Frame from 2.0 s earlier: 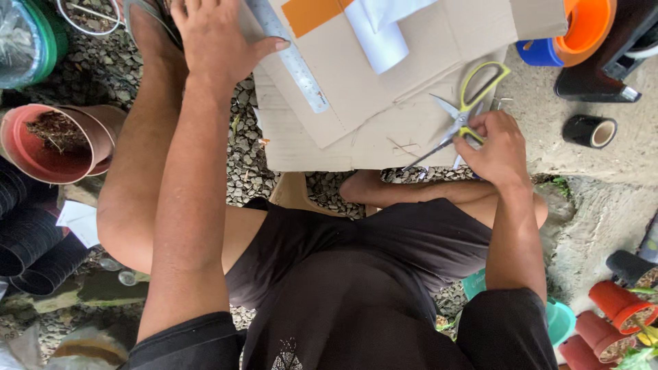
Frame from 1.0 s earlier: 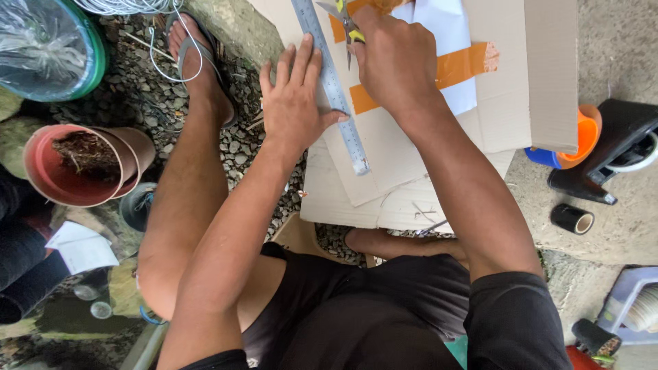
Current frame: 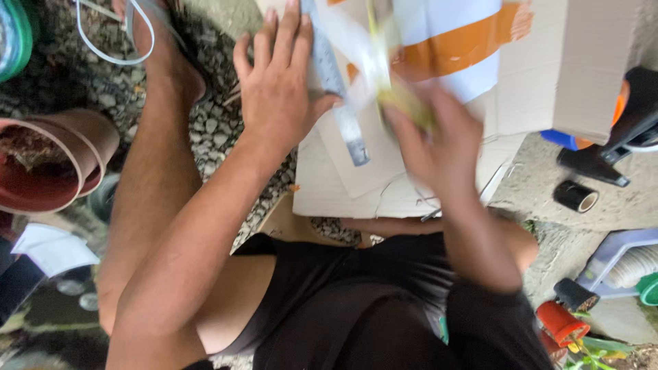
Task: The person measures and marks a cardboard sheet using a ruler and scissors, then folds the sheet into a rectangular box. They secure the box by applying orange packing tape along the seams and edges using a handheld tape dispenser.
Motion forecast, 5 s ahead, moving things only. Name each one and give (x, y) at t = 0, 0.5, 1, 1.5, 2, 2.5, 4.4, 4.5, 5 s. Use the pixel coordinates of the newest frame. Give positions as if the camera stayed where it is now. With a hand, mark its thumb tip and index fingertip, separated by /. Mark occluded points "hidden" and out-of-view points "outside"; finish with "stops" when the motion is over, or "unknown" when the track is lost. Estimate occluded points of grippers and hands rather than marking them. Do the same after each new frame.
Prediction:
yellow-handled scissors: (386, 72) (494, 179) (497, 180) (497, 180) (497, 180) (497, 180) (503, 187) (517, 213) (390, 12)
steel ruler: (329, 72) (333, 93) (330, 95) (328, 95) (323, 84) (324, 74) (321, 81) (325, 77) (322, 53)
left hand: (336, 103)/(304, 15) (328, 109)/(305, 42) (332, 105)/(312, 43) (328, 101)/(310, 44) (324, 94)/(297, 26) (321, 94)/(296, 18) (319, 86)/(291, 22) (320, 88)/(294, 16) (331, 92)/(300, 0)
right hand: (394, 111)/(408, 86) (487, 199)/(498, 193) (353, 181)/(360, 161) (349, 179)/(358, 155) (349, 175)/(356, 153) (349, 172)/(357, 149) (466, 205)/(489, 206) (468, 216)/(492, 214) (383, 53)/(389, 24)

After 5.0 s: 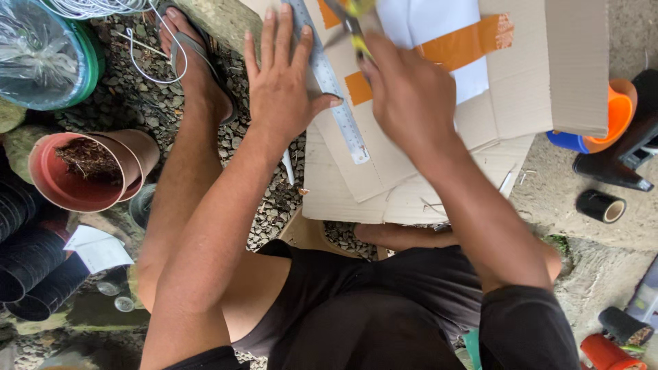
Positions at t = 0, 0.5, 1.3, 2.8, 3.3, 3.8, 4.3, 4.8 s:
yellow-handled scissors: (352, 23) hidden hidden (351, 77) (356, 107) (395, 139) (508, 203) (520, 191)
steel ruler: (325, 72) (316, 62) (321, 68) (328, 87) (327, 88) (329, 95) (352, 124) (352, 124)
left hand: (335, 106)/(305, 29) (338, 107)/(308, 28) (337, 106)/(308, 26) (334, 100)/(303, 30) (333, 100)/(304, 32) (335, 95)/(301, 18) (336, 122)/(329, 90) (335, 245)/(332, 218)

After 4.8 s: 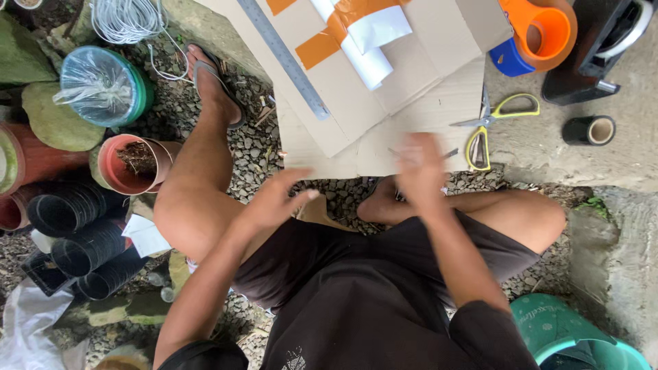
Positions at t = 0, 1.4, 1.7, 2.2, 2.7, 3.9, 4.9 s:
steel ruler: (281, 53) (396, 114) (539, 93) (483, 59) (288, 95) (278, 65) (273, 64)
cardboard sheet with taped white paper bundle: (355, 36) (355, 36) (354, 39) (340, 53) (340, 64) (353, 64) (355, 62)
left hand: (313, 192)/(310, 170) (310, 164)/(306, 148) (311, 148)/(302, 139) (289, 143)/(284, 135) (293, 144)/(287, 148) (287, 107)/(279, 101) (287, 96)/(280, 89)
right hand: (402, 150)/(408, 135) (406, 174)/(410, 174) (487, 170)/(491, 173) (477, 121)/(481, 123) (369, 179)/(371, 176) (316, 116)/(311, 93) (322, 105)/(307, 80)

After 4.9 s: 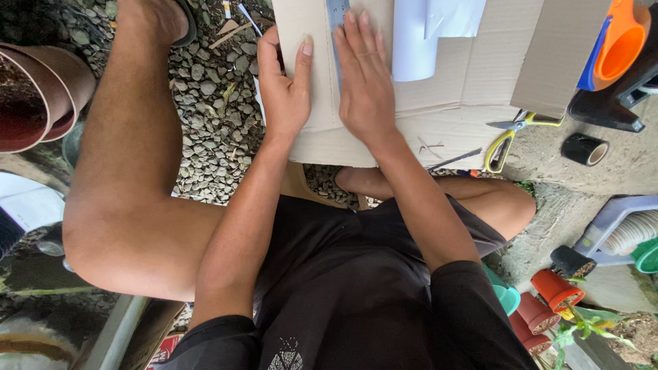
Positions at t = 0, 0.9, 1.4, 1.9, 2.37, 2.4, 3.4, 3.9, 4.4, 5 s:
steel ruler: (336, 15) (330, 15) (338, 47) (336, 34) outside outside outside outside outside outside
cardboard sheet with taped white paper bundle: (427, 31) (423, 29) (422, 48) (429, 31) outside outside (423, 15) (425, 13) (425, 2) outside
left hand: (306, 45)/(294, 28) (299, 36)/(297, 23) (298, 35)/(301, 30) (298, 30)/(299, 16) (295, 26)/(299, 11) (295, 26)/(299, 11) (295, 28)/(296, 10) (294, 28)/(286, 2) (290, 8)/outside outside
right hand: (350, 68)/(341, 28) (343, 52)/(338, 11) (353, 51)/(340, 20) (352, 48)/(337, 10) (347, 44)/(332, 3) (347, 44)/(332, 3) (344, 46)/(330, 7) stops

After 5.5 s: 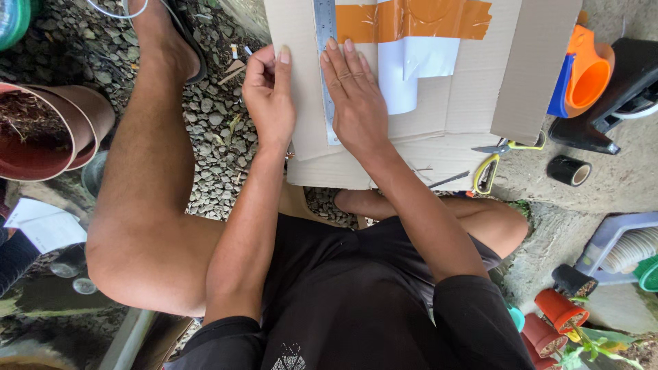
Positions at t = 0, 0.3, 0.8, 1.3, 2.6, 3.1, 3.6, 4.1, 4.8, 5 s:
steel ruler: (326, 39) (326, 38) (324, 36) (327, 29) outside outside outside (322, 22) (296, 102) (457, 98)
cardboard sheet with taped white paper bundle: (407, 45) (407, 45) (410, 43) (420, 43) (438, 39) (439, 41) (440, 42) (415, 48) (369, 78) (347, 75)
left hand: (284, 47)/(286, 45) (289, 46)/(283, 27) (307, 65)/(290, 33) (341, 73)/(311, 27) outside unknown
right hand: (338, 84)/(325, 53) (338, 85)/(325, 55) (340, 87)/(324, 54) (325, 88)/(325, 49) (334, 83)/(330, 60) (334, 91)/(332, 65) (332, 86)/(329, 62) (324, 114)/(338, 103) (331, 179)/(334, 180) (460, 156)/(450, 158)

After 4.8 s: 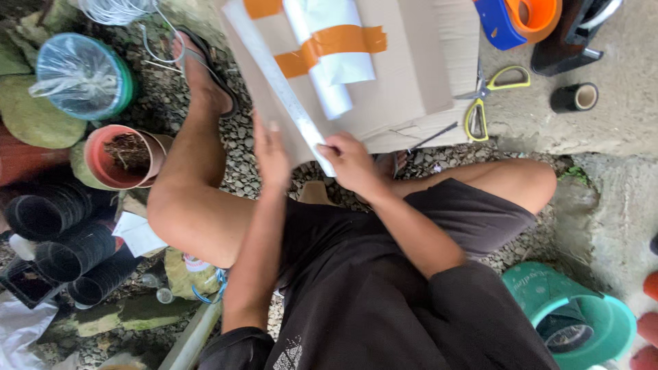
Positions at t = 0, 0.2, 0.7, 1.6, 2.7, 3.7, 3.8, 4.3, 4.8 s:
steel ruler: (279, 84) (410, 47) (447, 27) (445, 16) stops
cardboard sheet with taped white paper bundle: (334, 57) (316, 59) (316, 60) (329, 56) (327, 63) (329, 43) (328, 45) (326, 44) (328, 52)
left hand: (273, 120)/(258, 102) (248, 112)/(235, 91) (233, 110)/(244, 95) (330, 102)/(303, 72) (340, 99)/(288, 68) (327, 56)/(294, 35) (327, 55)/(294, 35) (330, 55)/(294, 33) (329, 70)/(297, 52)
right hand: (323, 146)/(327, 149) (430, 96)/(425, 102) (439, 62)/(446, 52) (351, 102)/(375, 69) (341, 101)/(362, 62) (335, 52)/(355, 16) (337, 53)/(355, 17) (337, 50)/(353, 14) (344, 68)/(357, 28)

